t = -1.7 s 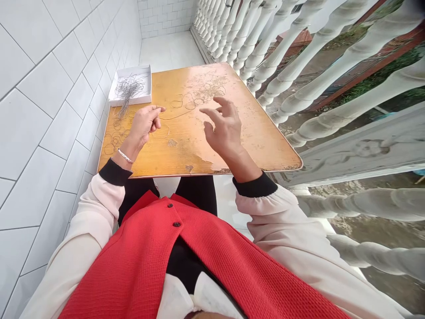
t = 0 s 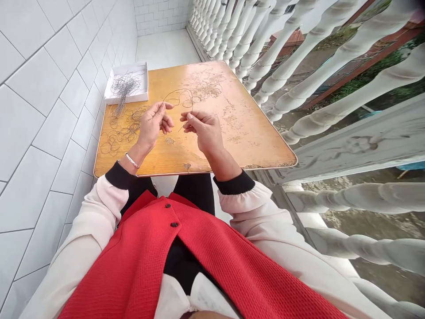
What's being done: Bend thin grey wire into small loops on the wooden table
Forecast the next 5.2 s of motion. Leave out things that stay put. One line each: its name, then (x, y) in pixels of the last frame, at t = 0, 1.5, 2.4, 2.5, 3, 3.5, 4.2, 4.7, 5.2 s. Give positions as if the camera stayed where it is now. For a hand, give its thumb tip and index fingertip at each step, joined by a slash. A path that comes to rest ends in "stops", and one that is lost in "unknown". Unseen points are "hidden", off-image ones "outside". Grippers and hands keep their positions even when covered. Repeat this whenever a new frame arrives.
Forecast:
thin grey wire: (178, 91) (179, 81) (186, 96) (189, 97) (183, 112) (176, 141) stops
left hand: (164, 101)/(172, 109) (174, 124)/(175, 120) (156, 112)/(157, 116) (156, 113)/(161, 116) (162, 114)/(167, 125) (164, 118)/(163, 135) (181, 125)/(171, 136) (176, 127)/(168, 137) (177, 120)/(171, 132)
right hand: (182, 111)/(181, 116) (179, 114)/(180, 122) (190, 112)/(192, 115) (190, 113)/(193, 117) (186, 121)/(190, 125) (182, 122)/(184, 129) (179, 122)/(183, 132) (179, 123)/(182, 135) (179, 122)/(176, 130)

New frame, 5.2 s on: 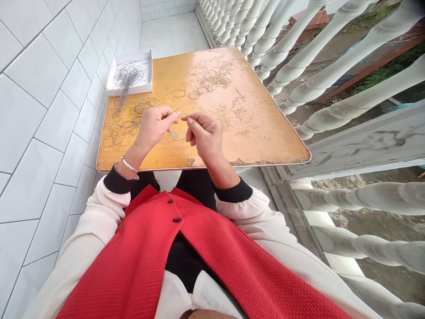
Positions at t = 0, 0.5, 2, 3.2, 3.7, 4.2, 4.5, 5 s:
left hand: (182, 112)/(176, 125) (179, 114)/(181, 119) (175, 113)/(171, 119) (178, 113)/(177, 123) (176, 102)/(180, 114) (176, 108)/(177, 119) (178, 108)/(176, 121) (172, 99)/(174, 117)
right hand: (184, 114)/(181, 123) (187, 110)/(184, 117) (190, 112)/(183, 114) (186, 112)/(178, 117) (188, 107)/(181, 114) (179, 110)/(179, 123) (178, 112)/(180, 122) (187, 102)/(188, 115)

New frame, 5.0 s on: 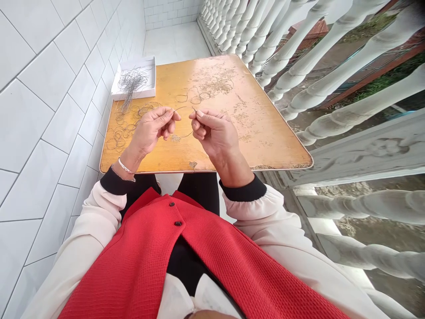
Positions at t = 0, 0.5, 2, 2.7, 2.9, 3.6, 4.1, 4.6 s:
thin grey wire: (183, 136) (183, 134) (184, 110) (182, 115) (182, 114) (192, 106) (194, 104) (193, 109)
left hand: (175, 104)/(176, 121) (170, 107)/(175, 124) (179, 92)/(168, 122) (173, 103)/(175, 112) (174, 102)/(175, 113) (181, 105)/(182, 112) (185, 106)/(184, 113) (183, 109)/(184, 116)
right hand: (189, 108)/(190, 119) (188, 108)/(189, 121) (183, 118)/(182, 125) (183, 128)/(184, 123) (185, 130)/(186, 122) (189, 117)/(192, 123) (196, 108)/(194, 116) (213, 89)/(193, 111)

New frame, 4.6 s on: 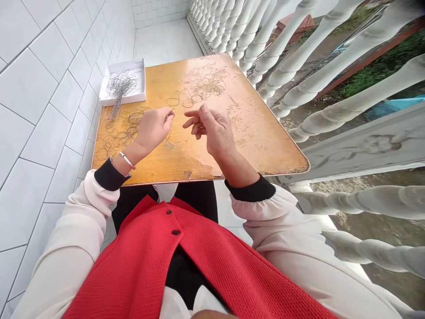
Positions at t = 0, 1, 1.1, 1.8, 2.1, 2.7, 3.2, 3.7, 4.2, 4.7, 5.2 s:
thin pale wire: hidden hidden hidden hidden hidden hidden hidden hidden (152, 135) (157, 140) (171, 144)
left hand: (174, 116)/(175, 122) (175, 111)/(176, 120) (176, 112)/(176, 121) (174, 124)/(178, 122) (174, 115)/(176, 106) (163, 117)/(168, 111) (176, 123)/(178, 123) (165, 108)/(172, 108) (131, 121)/(129, 121) (150, 125)/(149, 123) (154, 122)/(161, 128)
right hand: (203, 97)/(184, 118) (190, 112)/(190, 120) (190, 112)/(190, 120) (184, 113)/(186, 117) (191, 110)/(189, 114) (193, 117)/(190, 116) (188, 123)/(188, 127) (190, 119)/(187, 122) (166, 127)/(165, 129) (167, 121)/(169, 123) (178, 126)/(183, 137)

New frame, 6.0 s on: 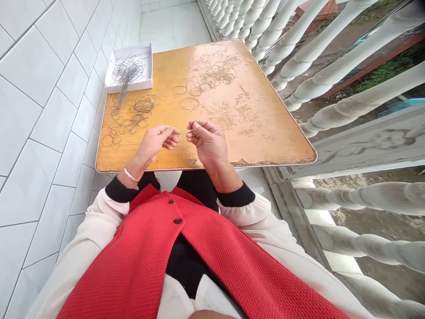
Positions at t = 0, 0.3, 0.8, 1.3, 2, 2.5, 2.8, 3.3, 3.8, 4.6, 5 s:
thin pale wire: (183, 134) (181, 134) (178, 119) (176, 128) hidden hidden hidden hidden hidden hidden hidden
thin grey wire: hidden hidden hidden hidden hidden (158, 95) (159, 64) (171, 87) (174, 114) (183, 132) (182, 125)
left hand: (177, 124)/(179, 134) (174, 130)/(177, 131) (172, 121)/(173, 126) (169, 116)/(174, 122) (134, 125)/(138, 129) (151, 122)/(155, 113) (146, 114)/(148, 111) (161, 98)/(165, 104) (158, 118)/(159, 121) (159, 134)/(159, 141) (143, 135)/(143, 141)
right hand: (190, 122)/(190, 125) (187, 126)/(188, 127) (186, 123)/(187, 128) (185, 125)/(186, 129) (202, 95)/(200, 98) (165, 89)/(162, 92) (169, 59)/(174, 65) (176, 95)/(180, 106) (189, 120)/(188, 125) unknown

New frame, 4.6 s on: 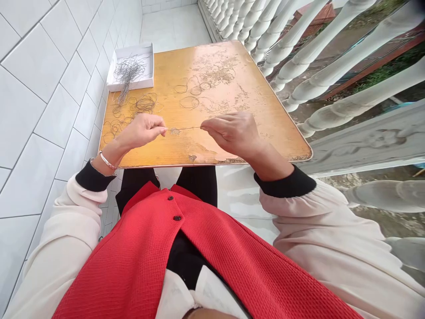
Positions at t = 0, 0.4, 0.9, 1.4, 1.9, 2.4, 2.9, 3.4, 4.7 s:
thin grey wire: (184, 128) (183, 122) (182, 110) (183, 90) (181, 103) (183, 90) (181, 91) (181, 96) (177, 110)
left hand: (161, 130)/(161, 137) (145, 131)/(144, 138) (165, 117)/(163, 125) (170, 99)/(170, 108) (160, 117)/(161, 122) (166, 99)/(168, 107) (167, 104)/(167, 112) (164, 108)/(169, 113) (160, 119)/(162, 121)

